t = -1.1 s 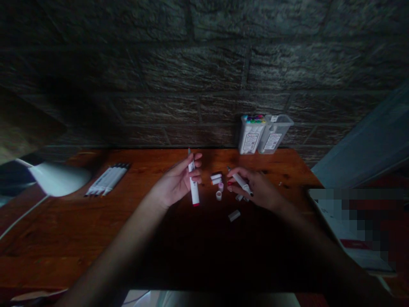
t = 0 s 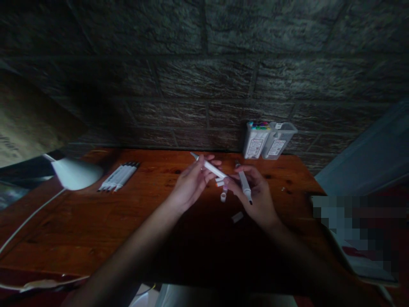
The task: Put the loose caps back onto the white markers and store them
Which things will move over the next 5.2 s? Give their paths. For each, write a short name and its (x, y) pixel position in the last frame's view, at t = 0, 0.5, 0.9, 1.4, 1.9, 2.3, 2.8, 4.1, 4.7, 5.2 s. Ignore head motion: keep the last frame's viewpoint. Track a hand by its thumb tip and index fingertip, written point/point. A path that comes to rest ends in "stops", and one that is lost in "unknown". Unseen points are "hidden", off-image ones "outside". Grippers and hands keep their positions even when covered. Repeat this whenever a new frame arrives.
white marker with pink tip: (211, 168) (221, 176) (223, 181) (223, 182) (220, 182) (216, 175) (199, 173) (214, 196) hidden hidden
white marker with dark tip: (244, 182) (253, 179) (251, 179) (254, 175) (254, 173) (263, 168) (242, 186) (268, 161) (270, 167) (274, 174)
white cap with red end: (222, 177) (226, 177) (227, 182) (228, 181) (228, 180) (228, 171) (204, 167) hidden hidden hidden
white cap with red end: (236, 190) (236, 190) (236, 190) (236, 190) (236, 190) (236, 190) hidden (219, 173) (225, 177) (227, 177)
left hand: (206, 156)/(214, 161) (224, 182)/(231, 172) (228, 187)/(227, 186) (231, 187)/(229, 184) (228, 186)/(224, 180) (221, 179)/(218, 175) (204, 176)/(202, 172) (225, 179)/(223, 173) (226, 183)/(227, 176) (225, 183)/(231, 177)
right hand: (227, 182)/(236, 172) (232, 179)/(241, 168) (231, 180)/(240, 169) (233, 177)/(242, 167) (233, 176)/(242, 168) (245, 166)/(253, 159) (236, 192)/(235, 182) (266, 155)/(252, 159) (259, 164)/(251, 168) (253, 175)/(250, 176)

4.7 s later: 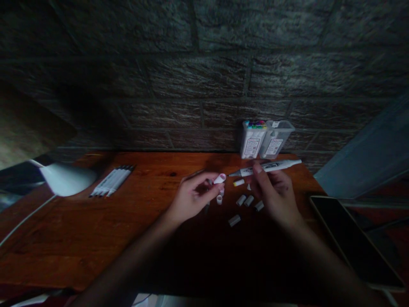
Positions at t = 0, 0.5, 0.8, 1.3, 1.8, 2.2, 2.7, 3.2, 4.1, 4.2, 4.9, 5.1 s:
white marker with dark tip: (266, 168) (270, 175) (261, 181) (289, 171) (286, 169) (280, 165) (274, 179) (273, 179) (285, 169) (282, 168) (281, 171) (284, 177)
white cap with red end: (220, 179) (223, 178) (223, 181) (221, 179) (224, 182) (222, 177) (217, 178) (220, 181) (220, 183) (219, 184) (223, 193) (224, 187)
left hand: (221, 186)/(222, 178) (220, 186)/(227, 179) (221, 188)/(228, 180) (216, 186)/(223, 176) (219, 189)/(228, 180) (218, 180)/(227, 178) (216, 173)/(224, 182) (217, 178)/(222, 189) (217, 178)/(223, 189) (217, 179)/(223, 192) (218, 186)/(229, 197) (218, 182)/(228, 193)
right hand: (254, 166)/(247, 169) (248, 177)/(245, 178) (239, 184)/(237, 180) (259, 170)/(259, 173) (263, 167)/(258, 172) (263, 163)/(256, 168) (249, 176)/(248, 174) (248, 176)/(247, 172) (261, 165)/(256, 174) (263, 163)/(258, 178) (270, 161)/(261, 169) (272, 167)/(264, 177)

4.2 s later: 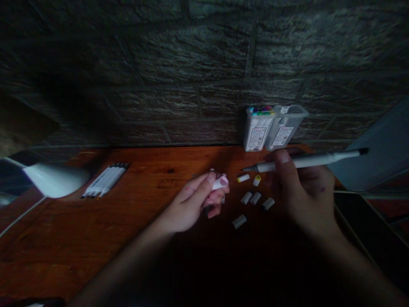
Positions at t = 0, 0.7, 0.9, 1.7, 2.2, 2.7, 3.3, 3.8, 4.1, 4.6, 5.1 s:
white marker with pink tip: hidden hidden hidden hidden hidden hidden hidden (209, 190) (209, 192) (202, 197) (207, 181)
white marker with dark tip: (303, 161) (298, 163) (306, 171) (269, 177) (269, 189) (262, 169) (265, 193) (282, 170) (251, 179) (236, 174) (280, 163)
white cap with red end: hidden hidden hidden hidden hidden hidden hidden (211, 173) (212, 173) (207, 178) (196, 157)
white cap with red end: (220, 182) (221, 193) (220, 186) (224, 183) (217, 185) (224, 177) (241, 210) (258, 190) hidden hidden hidden
left hand: (217, 176)/(225, 191) (218, 186)/(233, 198) (219, 181)/(231, 193) (222, 190)/(229, 179) (216, 188)/(223, 179) (215, 183)/(227, 169) (242, 225)/(237, 210) (206, 169)/(204, 178) (216, 182)/(209, 189) (209, 189)/(198, 196) (203, 173)/(203, 174)
right hand: (276, 155)/(269, 175) (285, 152)/(272, 163) (288, 160)/(276, 173) (243, 181)/(243, 176) (239, 201)/(237, 186) (249, 177)/(250, 170) (254, 174)/(260, 196) (264, 159)/(264, 173) (233, 176)/(242, 185) (227, 184)/(235, 184) (268, 166)/(270, 159)

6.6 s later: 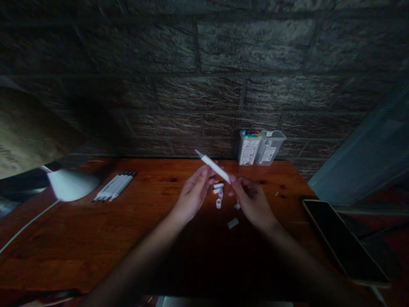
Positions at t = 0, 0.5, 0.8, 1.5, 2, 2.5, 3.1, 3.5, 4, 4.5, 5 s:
white marker with pink tip: (214, 167) (204, 178) (204, 172) (184, 172) (190, 186) (195, 186) (199, 186) (203, 190) (203, 199) (205, 204) (210, 205)
white cap with red end: (226, 177) (212, 187) (211, 182) hidden hidden hidden hidden hidden hidden hidden hidden
white cap with pink end: (220, 194) (220, 194) (220, 194) (220, 194) (220, 194) (220, 194) (222, 193) (232, 175) (232, 174) (227, 180) (221, 187)
left hand: (209, 170)/(217, 165) (201, 163)/(205, 170) (188, 156)/(193, 162) (185, 159)/(187, 168) (200, 178)/(195, 185) (204, 179)/(201, 183) (209, 182)/(206, 185) (213, 187)/(213, 187) (216, 196)/(217, 197) (218, 202)/(221, 201) (220, 206)/(222, 205)
right hand: (232, 177)/(231, 192) (211, 192)/(214, 205) (209, 189)/(212, 206) (251, 174)/(256, 191) (244, 167)/(246, 175) (244, 178)/(242, 177) (222, 196)/(217, 196) (236, 175)/(237, 171) (237, 174)/(237, 170) (232, 179)/(230, 173) (226, 190)/(221, 179)

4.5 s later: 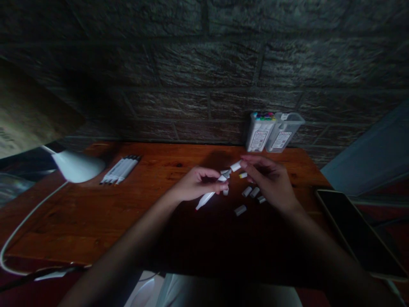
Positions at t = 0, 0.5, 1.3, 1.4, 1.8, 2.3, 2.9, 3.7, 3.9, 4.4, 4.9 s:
white marker with pink tip: (212, 191) (218, 192) (227, 167) (233, 154) (222, 161) (268, 140) (262, 147) (255, 154) (244, 162) (241, 166) (252, 164)
white cap with pink end: (236, 166) (230, 174) (242, 171) (256, 162) (245, 169) hidden hidden hidden (256, 173) (254, 176) hidden
white cap with pink end: (225, 173) (225, 173) (225, 173) (225, 173) (225, 173) (225, 173) (226, 172) (221, 156) (221, 150) (225, 154) (245, 156)
left hand: (226, 189)/(229, 188) (228, 193)/(229, 192) (223, 173)/(222, 165) (223, 169)/(219, 171) (214, 157)/(215, 166) (213, 157)/(217, 160) (220, 174)/(223, 170) (224, 154)/(224, 151) (220, 148)/(218, 149) (228, 154)/(227, 151) (236, 165)/(245, 150)
right hand: (242, 166)/(240, 159) (235, 177)/(230, 165) (231, 171)/(228, 165) (242, 161)/(240, 158) (233, 168)/(231, 166) (270, 147)/(262, 152) unknown

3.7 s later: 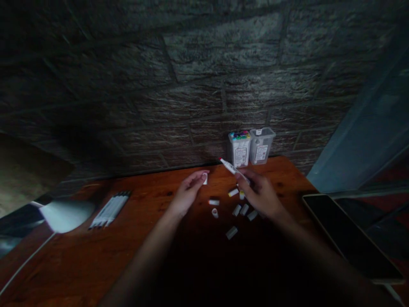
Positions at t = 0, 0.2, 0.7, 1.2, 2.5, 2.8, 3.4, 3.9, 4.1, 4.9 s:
white marker with pink tip: (235, 172) (226, 182) (225, 186) (234, 182) (243, 174) (230, 174) (211, 183) (227, 191) (256, 134) (242, 114)
white cap with pink end: hidden (240, 190) (239, 192) hidden (266, 165) (252, 169) (232, 201) (219, 211) (235, 149) hidden
white cap with pink end: (205, 178) (204, 174) (207, 177) (224, 177) (221, 183) (210, 179) (192, 169) (233, 169) (277, 118) (246, 100)
left hand: (208, 176)/(209, 172) (203, 171)/(202, 172) (210, 176)/(211, 173) (218, 187)/(224, 171) (217, 185)/(221, 178) (206, 175)/(211, 183) (193, 169)/(199, 170) (209, 178)/(212, 179) (198, 171)/(200, 183) (184, 166)/(190, 182)
right hand: (237, 175)/(232, 176) (227, 188)/(223, 186) (226, 190)/(222, 186) (230, 187)/(226, 180) (250, 163)/(246, 170) (257, 160)/(249, 165) (227, 193)/(226, 194) (224, 193)/(221, 188) (250, 146)/(255, 134) (241, 113)/(247, 96)

